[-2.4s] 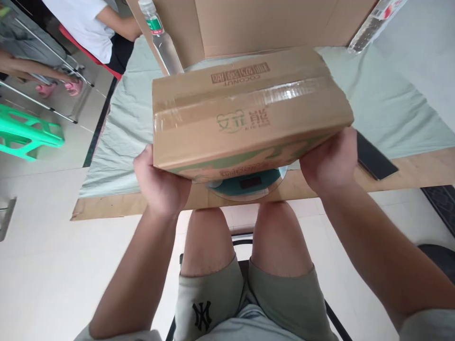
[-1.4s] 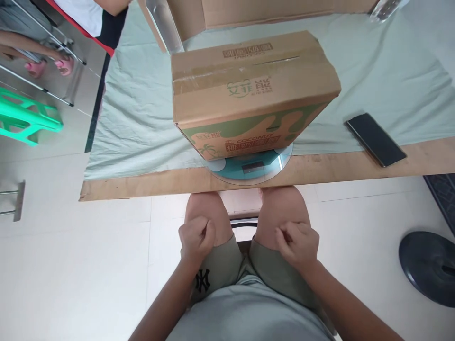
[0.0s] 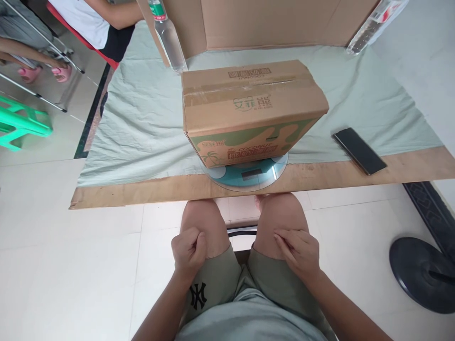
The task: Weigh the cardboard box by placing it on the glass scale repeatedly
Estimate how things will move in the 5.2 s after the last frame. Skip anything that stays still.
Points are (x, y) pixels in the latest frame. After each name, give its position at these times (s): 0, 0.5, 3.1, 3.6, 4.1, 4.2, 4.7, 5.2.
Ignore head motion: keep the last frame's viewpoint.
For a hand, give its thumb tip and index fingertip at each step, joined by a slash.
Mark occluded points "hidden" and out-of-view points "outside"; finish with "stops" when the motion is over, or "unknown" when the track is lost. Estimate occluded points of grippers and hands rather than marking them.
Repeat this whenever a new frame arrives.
brown cardboard box with green print: (252, 112) (252, 112) (268, 101) (259, 109) (253, 113) stops
left hand: (200, 231)/(192, 252) (189, 171)/(187, 159) (141, 118)/(174, 132) unknown
right hand: (278, 232)/(275, 234) (310, 172)/(306, 160) unknown

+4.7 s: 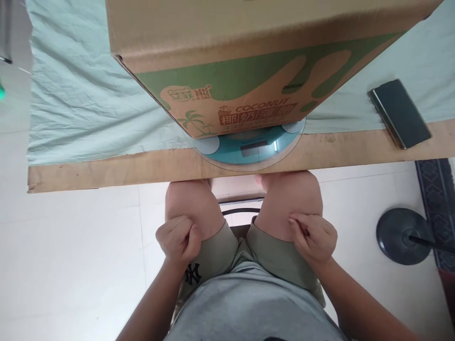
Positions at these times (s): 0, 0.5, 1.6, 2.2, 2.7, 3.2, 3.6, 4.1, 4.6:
brown cardboard box with green print: (263, 55) (263, 55) (263, 55) (252, 37) (277, 56) (259, 276) (263, 277) (277, 306) (288, 24)
left hand: (191, 225)/(183, 246) (190, 226)/(183, 246) (170, 198)/(172, 201) (163, 115)/(169, 68) unknown
right hand: (292, 216)/(289, 220) (295, 215)/(293, 218) (340, 198)/(321, 203) (312, 108)/(357, 34) (371, 191)/(443, 95) (333, 330)/(309, 311) (339, 261)/(334, 230) unknown

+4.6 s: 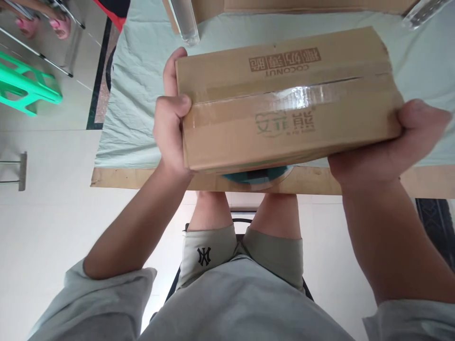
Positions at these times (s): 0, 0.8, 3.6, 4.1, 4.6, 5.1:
brown cardboard box with green print: (286, 104) (270, 110) hidden (265, 284) (277, 131) (261, 108)
left hand: (186, 98)/(186, 56) (199, 110)/(197, 79) unknown
right hand: (400, 104)/(350, 112) (390, 117)/(352, 108) unknown

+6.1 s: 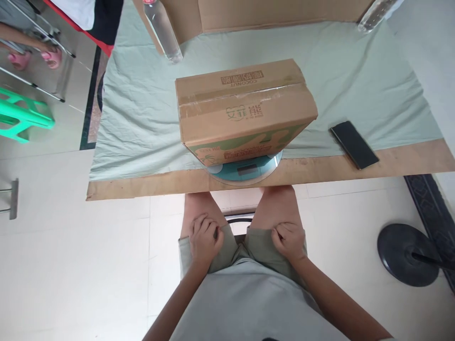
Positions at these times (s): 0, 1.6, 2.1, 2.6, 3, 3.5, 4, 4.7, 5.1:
brown cardboard box with green print: (244, 112) (245, 119) (248, 267) (247, 259) (249, 260) (250, 259) (259, 100) (249, 111) (246, 111)
left hand: (216, 226)/(218, 229) (186, 182)/(199, 144) unknown
right hand: (276, 226)/(280, 239) (283, 171)/(295, 129) (304, 325)/(295, 268) (300, 281)/(295, 249) (316, 262)/(295, 230) (322, 276)/(298, 227) (359, 83)/(305, 87) (325, 98)/(306, 93) (287, 229)/(292, 245)

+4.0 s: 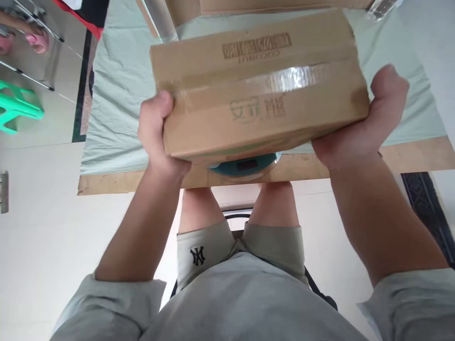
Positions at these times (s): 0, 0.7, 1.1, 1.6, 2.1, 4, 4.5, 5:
brown cardboard box with green print: (262, 88) (250, 102) (247, 101) (247, 101) (247, 101) (257, 259) (260, 253) (265, 96)
right hand: (379, 66)/(315, 72) (335, 86)/(313, 81) (286, 225)/(290, 241) (283, 223)/(286, 237) (297, 236)/(299, 254) unknown

